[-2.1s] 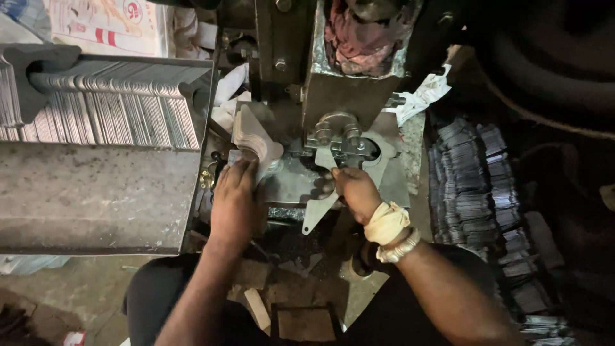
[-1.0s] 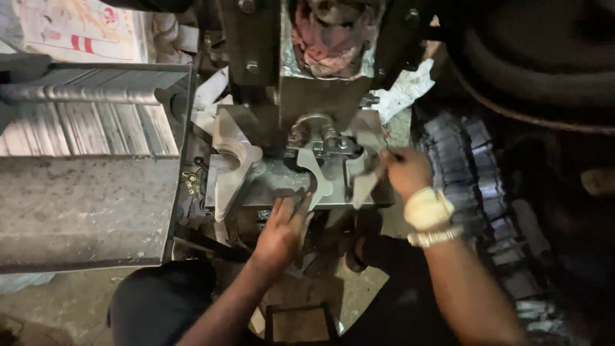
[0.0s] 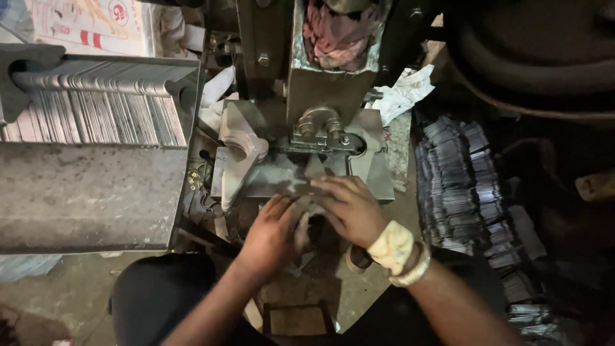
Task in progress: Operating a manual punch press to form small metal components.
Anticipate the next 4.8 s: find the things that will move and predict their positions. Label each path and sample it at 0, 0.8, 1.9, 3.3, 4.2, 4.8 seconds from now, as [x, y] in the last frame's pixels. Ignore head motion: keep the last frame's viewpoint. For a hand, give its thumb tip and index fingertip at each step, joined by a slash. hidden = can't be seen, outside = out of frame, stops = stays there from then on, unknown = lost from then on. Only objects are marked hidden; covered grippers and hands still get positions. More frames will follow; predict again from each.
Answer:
notched flat metal plate: [315, 185] [315, 186] [376, 135] [369, 147] hidden hidden
notched flat metal plate: [252, 147] [257, 148] [326, 174] [314, 186] [380, 171] [378, 135]
notched flat metal plate: hidden hidden [257, 148] [250, 146] [328, 176] [329, 175]
left hand: [305, 222]/[304, 200] [253, 181]/[250, 160] [316, 211]/[318, 194] [245, 182]/[240, 158] [319, 218]/[323, 195] [318, 213]/[323, 190]
right hand: [328, 209]/[314, 192] [319, 165]/[310, 172] [375, 138]/[381, 135] [321, 168]/[314, 176] [387, 166]/[387, 167] [383, 140]/[388, 135]

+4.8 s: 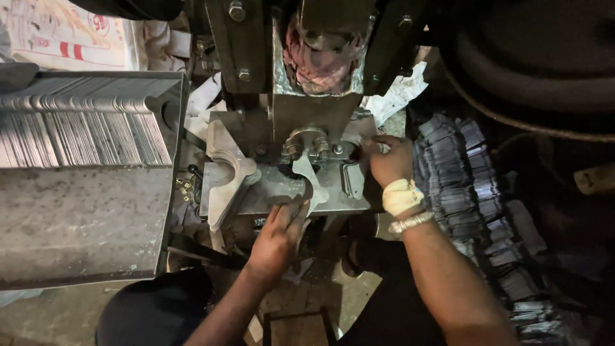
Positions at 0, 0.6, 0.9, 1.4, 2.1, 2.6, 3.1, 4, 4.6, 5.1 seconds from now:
notched flat metal plate: [365, 139] [359, 154] [359, 154] [359, 154] hidden hidden hidden hidden hidden hidden
notched flat metal plate: [313, 186] [298, 216] [308, 196] [308, 196] [370, 176] [360, 140] [360, 155] [360, 155] hidden hidden
notched flat metal plate: [240, 166] [240, 166] [240, 166] [234, 163] [310, 189] [312, 182] [300, 186] [301, 196] [362, 183] [359, 145]
notched flat metal plate: hidden hidden hidden hidden [237, 168] [237, 168] [237, 168] [243, 172] [304, 188] [302, 189]
left hand: [305, 226]/[308, 202] [271, 239]/[267, 209] [231, 205]/[219, 181] [230, 202]/[224, 177] [301, 235]/[307, 210] [308, 223]/[310, 202] [303, 244]/[304, 218] [238, 208]/[238, 187] [301, 222]/[302, 200] [297, 226]/[301, 201]
right hand: [371, 144]/[376, 139] [307, 234]/[302, 221] [311, 178]/[303, 187] [307, 172]/[300, 179] [380, 169]/[376, 174] [364, 136]/[369, 130] [315, 229]/[301, 204] [307, 177]/[302, 185] [370, 180]/[369, 176] [366, 142]/[372, 135]

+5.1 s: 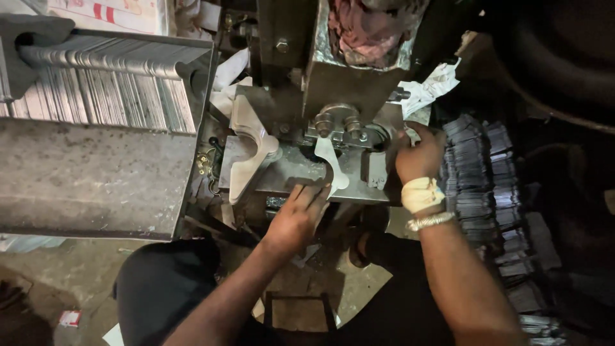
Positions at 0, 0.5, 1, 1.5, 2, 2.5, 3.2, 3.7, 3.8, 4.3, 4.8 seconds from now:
notched flat metal plate: [394, 136] [390, 150] [390, 150] [390, 150] [390, 150] hidden hidden hidden hidden hidden hidden
notched flat metal plate: [334, 173] [322, 164] [325, 187] [324, 184] [359, 194] [413, 156] [400, 151] stops
notched flat metal plate: [263, 144] [263, 144] [263, 144] [262, 140] [328, 181] [337, 178] [338, 173] [330, 197] [331, 196] [327, 182] [339, 179]
notched flat metal plate: hidden hidden hidden hidden [264, 146] [264, 146] [264, 146] [264, 146] [264, 146] [263, 144] [329, 185]
left hand: [321, 211]/[328, 186] [320, 218]/[323, 198] [254, 182]/[248, 155] [251, 179]/[249, 153] [314, 225]/[321, 205] [322, 222]/[331, 198] [325, 212]/[330, 190] [316, 220]/[320, 199] [294, 203]/[294, 178] [256, 180]/[252, 156] [309, 223]/[316, 202]
right hand: [401, 134]/[407, 128] [330, 203]/[322, 177] [336, 166]/[327, 173] [333, 164]/[325, 172] [370, 185]/[375, 181] [418, 153]/[415, 151] [377, 166]/[377, 150] [338, 216]/[326, 198] [342, 207]/[340, 198] [335, 163]/[326, 171] [338, 167]/[331, 169]

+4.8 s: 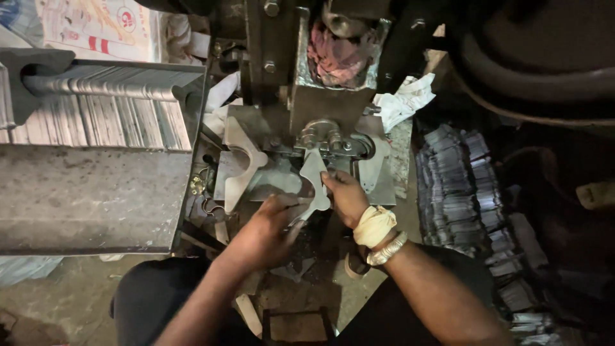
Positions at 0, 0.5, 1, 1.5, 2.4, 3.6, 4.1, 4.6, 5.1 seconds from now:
notched flat metal plate: [325, 183] [387, 161] [375, 145] [375, 145] [375, 145] hidden hidden hidden hidden
notched flat metal plate: [316, 189] [326, 181] [328, 181] [315, 194] [314, 189] [375, 139] [377, 154] stops
notched flat metal plate: [253, 159] [253, 159] [253, 159] [253, 159] [250, 154] [325, 175] [316, 174] [314, 199] [315, 206]
left hand: [299, 226]/[304, 205] [320, 212]/[321, 194] [315, 221]/[322, 200] [307, 228]/[309, 206] [245, 184]/[241, 167] [316, 213]/[322, 193] [317, 220]/[317, 203] [249, 190]/[240, 172] [246, 195]/[242, 172]
right hand: [324, 174]/[318, 176] [398, 153]/[395, 151] [372, 157]/[374, 150] [329, 222]/[317, 207] [319, 168]/[310, 175] [380, 140]/[382, 134] [330, 211]/[320, 190] [318, 180]/[310, 187] [319, 195]/[312, 204]

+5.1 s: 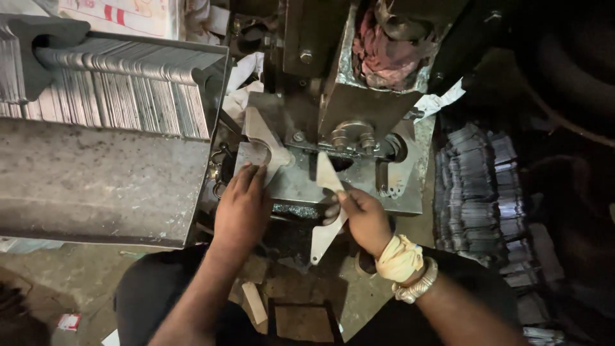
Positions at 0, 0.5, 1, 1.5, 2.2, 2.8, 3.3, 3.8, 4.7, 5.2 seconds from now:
notched flat metal plate: [334, 207] [339, 190] [339, 190] [348, 186] [406, 145] hidden hidden hidden hidden hidden
notched flat metal plate: [276, 154] [273, 157] [298, 167] [344, 192] [347, 179] [364, 162] [363, 176] [362, 189] [420, 159] [413, 152]
notched flat metal plate: hidden hidden [280, 164] [280, 164] [280, 164] [280, 164] [280, 164] [295, 181] [351, 177] [357, 180]
left hand: [264, 191]/[262, 166] [264, 186]/[259, 167] [289, 199]/[290, 179] [319, 230]/[329, 209] [335, 221]/[343, 198] [371, 211]/[375, 189] [326, 202]/[314, 167] [289, 199]/[284, 174] [341, 215]/[344, 193] [342, 214]/[345, 191]
right hand: [340, 196]/[332, 204] [347, 173]/[339, 179] [348, 171]/[340, 178] [351, 179]/[345, 183] [414, 141]/[415, 136] [394, 138]/[390, 135] unknown

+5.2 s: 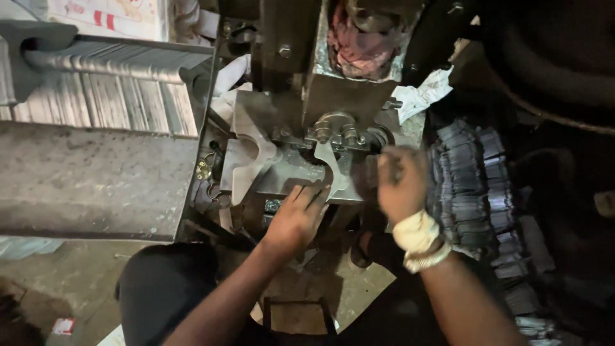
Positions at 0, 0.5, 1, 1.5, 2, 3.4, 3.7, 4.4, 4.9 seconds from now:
notched flat metal plate: [335, 175] [309, 207] [322, 182] [319, 180] [405, 165] [395, 151] [395, 151] [395, 151] hidden
notched flat metal plate: [262, 153] [262, 153] [258, 151] [290, 168] [337, 173] [323, 189] [322, 183] [352, 200] [392, 141]
notched flat metal plate: hidden hidden hidden [256, 150] [256, 150] [256, 150] [260, 149] [328, 179] [333, 175]
left hand: [324, 210]/[326, 187] [295, 220]/[296, 194] [250, 183]/[246, 161] [270, 200]/[276, 176] [323, 210]/[331, 190] [253, 184]/[245, 163] [253, 187]/[248, 161] [307, 220]/[320, 202] [320, 215]/[330, 188]
right hand: [380, 159]/[383, 152] [329, 221]/[319, 206] [328, 163]/[321, 172] [331, 162]/[329, 171] [416, 157]/[416, 158] [333, 173]/[323, 178] [331, 161]/[321, 170] [363, 188]/[361, 188] [403, 136]/[404, 132]

